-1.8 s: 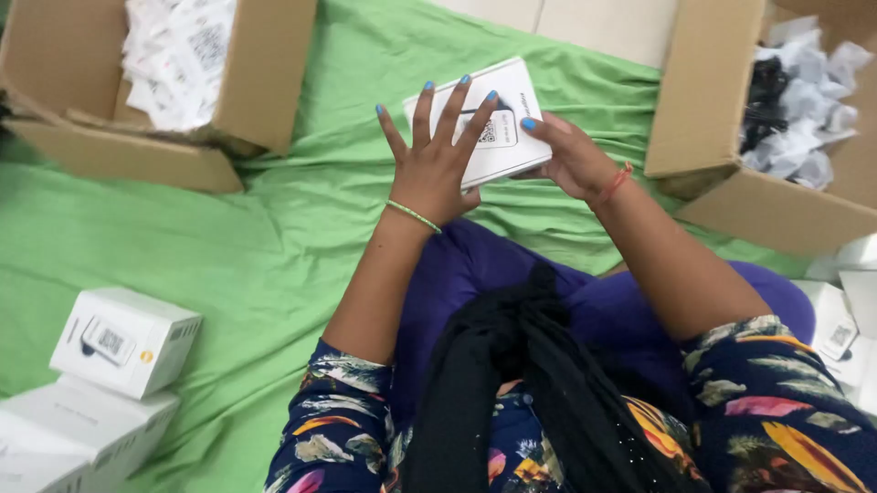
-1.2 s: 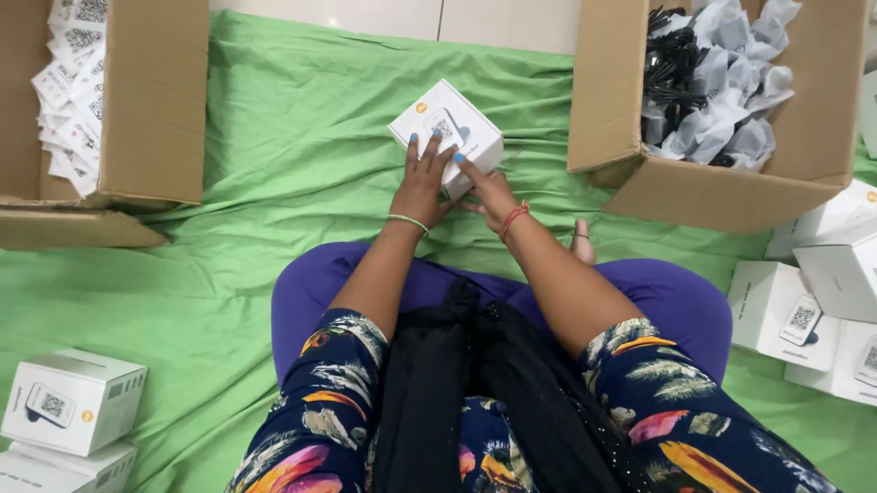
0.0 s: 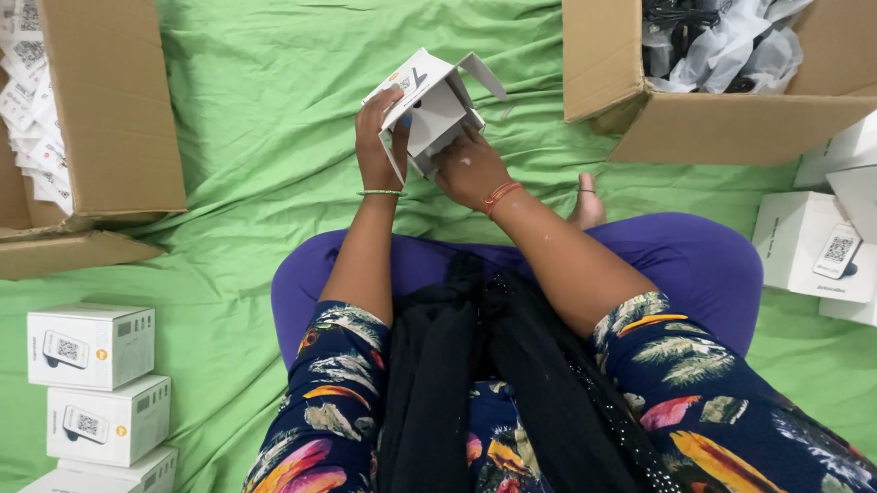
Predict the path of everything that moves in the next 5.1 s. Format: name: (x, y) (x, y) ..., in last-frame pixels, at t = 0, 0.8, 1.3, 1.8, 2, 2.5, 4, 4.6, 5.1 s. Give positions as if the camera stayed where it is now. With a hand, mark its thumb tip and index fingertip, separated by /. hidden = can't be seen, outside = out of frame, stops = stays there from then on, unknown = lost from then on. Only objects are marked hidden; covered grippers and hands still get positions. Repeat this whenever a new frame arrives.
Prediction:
white product box with QR code picture: (422, 110) (451, 104) (436, 108) (429, 104) (427, 104) (423, 108) (423, 97) (449, 133) (569, 170)
wrapped charger with black cable: hidden hidden hidden hidden hidden hidden hidden (528, 156) (653, 23)
left hand: (407, 120)/(403, 94) (424, 129)/(413, 90) (461, 140)/(428, 105) (455, 133)/(428, 103) (453, 133)/(427, 103) (453, 136)/(423, 103) (446, 120)/(424, 88) (455, 160)/(416, 105) (490, 95)/(495, 65)
right hand: (439, 175)/(439, 163) (451, 156)/(442, 123) (424, 136)/(419, 101) (417, 132)/(411, 101) (418, 132)/(413, 101) (425, 141)/(420, 103) (445, 89)/(430, 88) (551, 150)/(532, 128) (668, 33)/(676, 7)

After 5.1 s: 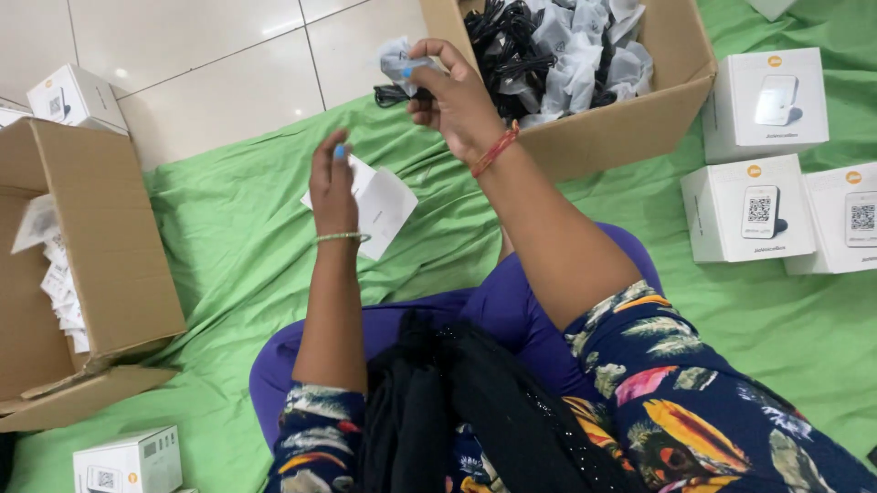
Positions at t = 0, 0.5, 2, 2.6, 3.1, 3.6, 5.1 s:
white product box with QR code picture: (367, 203) (367, 203) (315, 150) (315, 187) (302, 205) (309, 197) (292, 174)
wrapped charger with black cable: (400, 73) outside hidden hidden hidden hidden hidden
left hand: (339, 155)/(341, 133) (450, 17)/(452, 9) (309, 181)/(275, 165) (363, 235)/(319, 183) (358, 239)/(297, 197) (307, 233)/(306, 210) (294, 213)/(289, 195)
right hand: (411, 75)/(413, 57) (490, 7)/outside outside (397, 67)/(393, 35) (378, 222)/(349, 168) (352, 205)/(358, 155) (336, 172)/(332, 146)

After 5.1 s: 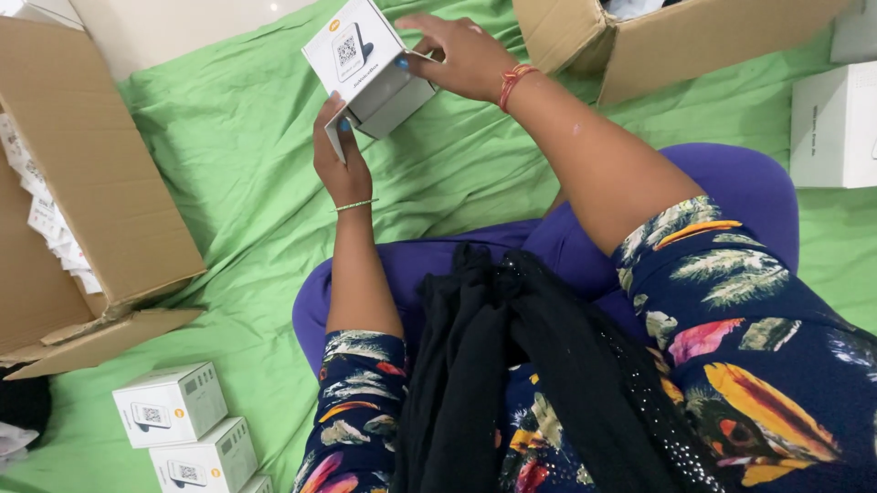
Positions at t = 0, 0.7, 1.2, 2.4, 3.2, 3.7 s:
right hand: (405, 66)/(395, 29) (397, 160)/(390, 151) (369, 118)/(372, 103) (401, 135)/(373, 113) (423, 79)/(390, 42) (428, 71)/(409, 34)

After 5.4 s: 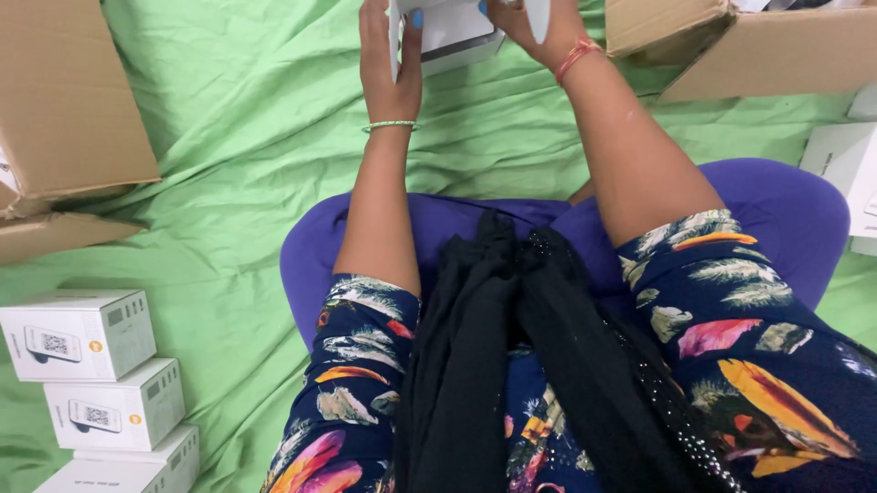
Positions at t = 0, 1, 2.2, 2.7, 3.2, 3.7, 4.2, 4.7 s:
white product box with QR code picture: (449, 30) (462, 6) (459, 19) (448, 12) (446, 17) (448, 21) (420, 69) outside
left hand: (412, 19)/outside (415, 23)/outside (421, 102)/(414, 24) (403, 43)/outside (398, 33)/outside (417, 60)/outside (361, 43)/(371, 49) outside

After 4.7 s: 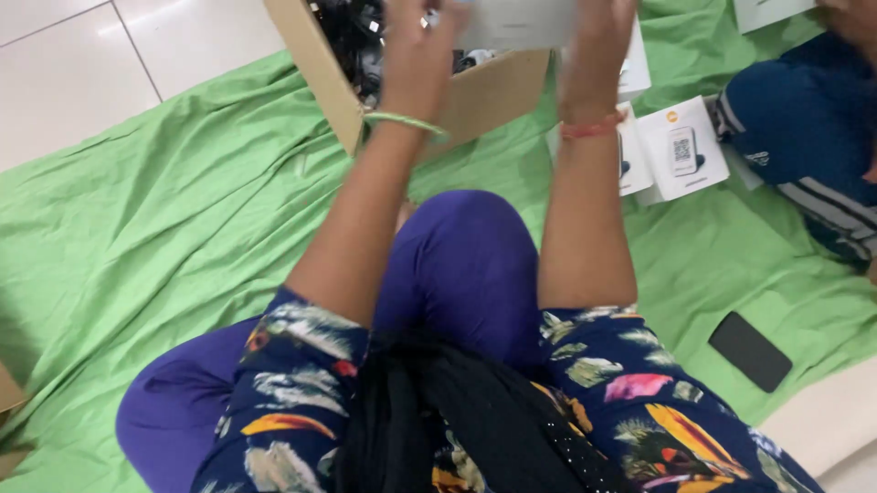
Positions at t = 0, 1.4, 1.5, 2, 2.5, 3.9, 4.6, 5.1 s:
white product box with QR code picture: hidden outside outside outside (70, 355) (251, 215) (243, 213) (238, 206)
left hand: (457, 19)/(444, 4) outside outside outside (198, 342)/(115, 281) (300, 262)/(272, 209) (240, 227)/(228, 210) (259, 225)/(210, 202)

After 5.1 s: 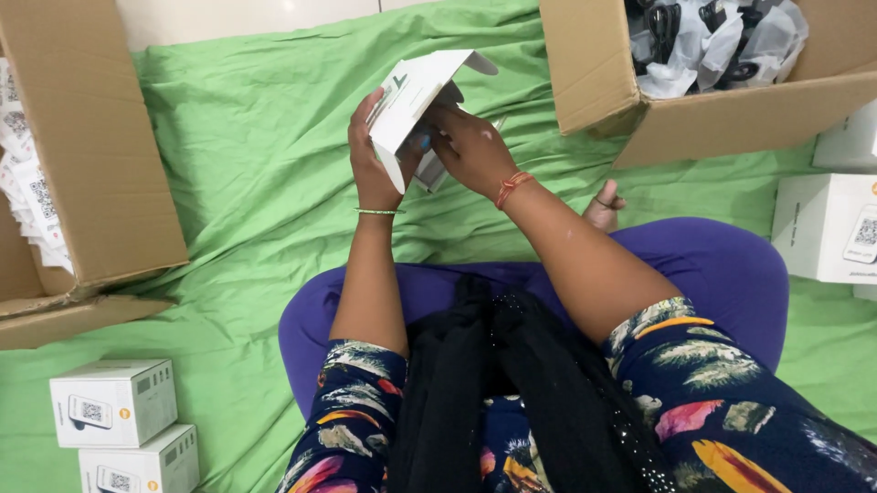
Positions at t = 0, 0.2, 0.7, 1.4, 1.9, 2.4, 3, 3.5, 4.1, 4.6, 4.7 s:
white product box with QR code picture: (418, 112) (421, 114) (402, 117) (393, 118) (428, 130) (483, 133) (478, 125) (445, 140) (438, 111) (430, 102) (432, 102)
wrapped charger with black cable: hidden hidden hidden hidden (499, 153) (549, 17) outside hidden hidden hidden hidden
left hand: (415, 136)/(378, 96) (403, 129)/(384, 100) (397, 127)/(382, 110) (395, 122)/(380, 107) (436, 153)/(390, 93) (446, 120)/(462, 79) (614, 27)/outside (441, 207)/(418, 142) (375, 142)/(365, 121) (392, 143)/(376, 115) (392, 142)/(371, 113)
right hand: (438, 141)/(421, 117) (441, 144)/(428, 126) (405, 140)/(404, 119) (408, 133)/(410, 115) (494, 173)/(502, 134) (563, 12)/(545, 17) outside (495, 174)/(456, 113) (478, 76)/(481, 99) (484, 95)/(472, 73) (487, 106)/(467, 51)

